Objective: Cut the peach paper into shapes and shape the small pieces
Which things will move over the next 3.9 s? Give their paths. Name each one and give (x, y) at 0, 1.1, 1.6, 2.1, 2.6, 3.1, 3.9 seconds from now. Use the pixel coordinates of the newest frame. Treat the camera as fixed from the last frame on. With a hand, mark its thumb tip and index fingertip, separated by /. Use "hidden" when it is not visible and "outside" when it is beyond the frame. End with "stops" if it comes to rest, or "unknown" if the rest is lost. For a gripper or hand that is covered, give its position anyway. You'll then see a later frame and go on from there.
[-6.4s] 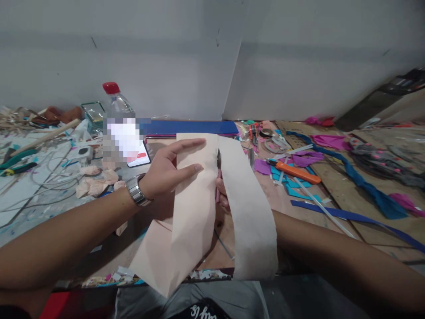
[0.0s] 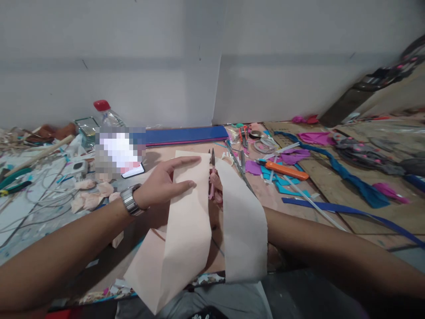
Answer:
pink thread snips: hidden (212, 177) (210, 179) (210, 178) (208, 180) (208, 181) (203, 185)
large folded peach paper sheet: (187, 226) (188, 214) (179, 208) stops
left hand: (197, 183)/(199, 159) (188, 171)/(179, 143) (213, 276)/(232, 260) (210, 273)/(225, 254) (210, 269)/(225, 251) (194, 261)/(214, 220) (144, 197)/(149, 187)

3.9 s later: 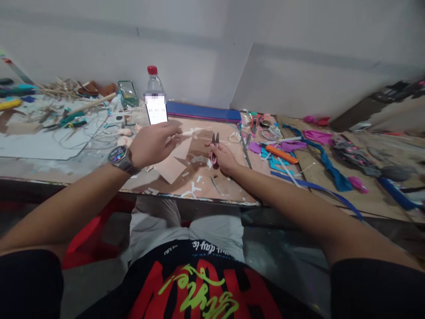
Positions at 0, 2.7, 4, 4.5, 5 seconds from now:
pink thread snips: (214, 149) hidden (221, 133) (223, 136) (223, 137)
large folded peach paper sheet: (177, 158) (182, 158) (194, 157) (194, 159) (194, 162)
left hand: (179, 139)/(180, 136) (176, 148)/(176, 139) (198, 136)/(198, 132) (200, 140)/(200, 132) (193, 139)/(202, 134)

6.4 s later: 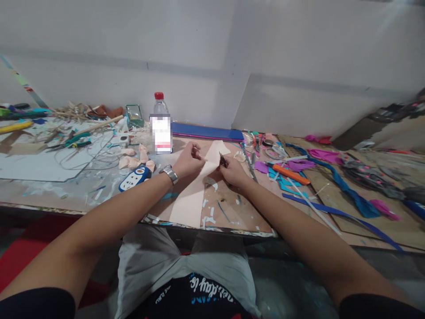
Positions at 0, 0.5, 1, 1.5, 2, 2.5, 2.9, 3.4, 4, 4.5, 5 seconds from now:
pink thread snips: (223, 161) (223, 161) (223, 162) (224, 161) (234, 156) (241, 153) (232, 157) (245, 152) (239, 155) (243, 154) (232, 159)
large folded peach paper sheet: (198, 184) (198, 185) (197, 185) (199, 179) (200, 177) (205, 174) (204, 181) (210, 171) (210, 186) (215, 153) (204, 170)
left hand: (205, 162)/(200, 152) (216, 173)/(215, 160) (216, 169)/(214, 159) (213, 165)/(210, 155) (210, 162)/(206, 151) (199, 157)/(197, 145) (213, 162)/(211, 157) (203, 158)/(205, 143) (209, 168)/(213, 162) (201, 162)/(211, 136) (199, 161)/(197, 149)
right hand: (217, 166)/(217, 167) (212, 164)/(214, 162) (212, 166)/(216, 168) (216, 166)/(219, 166) (222, 154)/(225, 157) (228, 157)/(231, 153) (224, 166)/(221, 160) (235, 156)/(236, 151) (225, 157)/(229, 150) (231, 156)/(233, 140) (222, 163)/(224, 156)

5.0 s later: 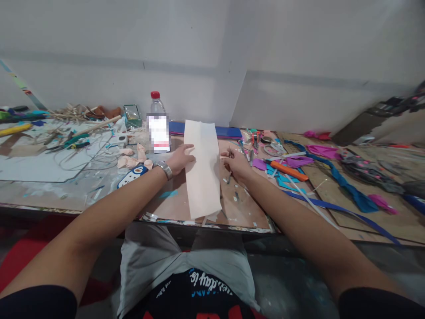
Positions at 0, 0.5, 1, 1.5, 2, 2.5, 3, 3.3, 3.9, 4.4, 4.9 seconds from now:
pink thread snips: (230, 157) (224, 154) (227, 157) (223, 159) (225, 156) (217, 157) (217, 189) (216, 195) (212, 190) (213, 191) (216, 191)
large folded peach paper sheet: (203, 168) (205, 171) (206, 168) (205, 169) (210, 165) (208, 168) (204, 150) (203, 147) (196, 146) stops
left hand: (197, 159)/(195, 147) (194, 161)/(196, 148) (194, 163)/(197, 149) (198, 158)/(202, 155) (204, 163)/(205, 156) (204, 165)/(205, 150) (199, 150)/(194, 138) (194, 147)/(193, 138) (194, 149)/(189, 131) stops
right hand: (220, 161)/(222, 154) (221, 151)/(218, 154) (224, 148)/(221, 152) (223, 149)/(217, 153) (224, 146)/(221, 150) (216, 155)/(212, 154) (223, 192)/(212, 193) (223, 199)/(212, 199) (215, 188)/(209, 191) (213, 183)/(209, 192) (215, 182)/(211, 191)

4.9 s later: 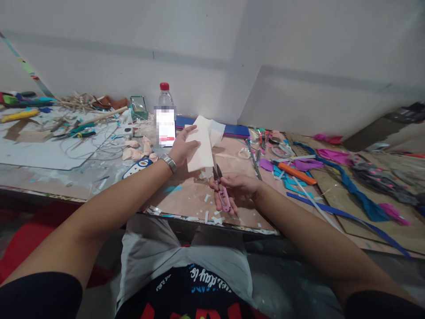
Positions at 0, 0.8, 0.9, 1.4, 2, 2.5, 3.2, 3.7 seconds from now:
right hand: (222, 180)/(216, 189) (222, 178)/(217, 187) (221, 177)/(217, 186) (220, 174)/(216, 182) (217, 175)/(214, 183) stops

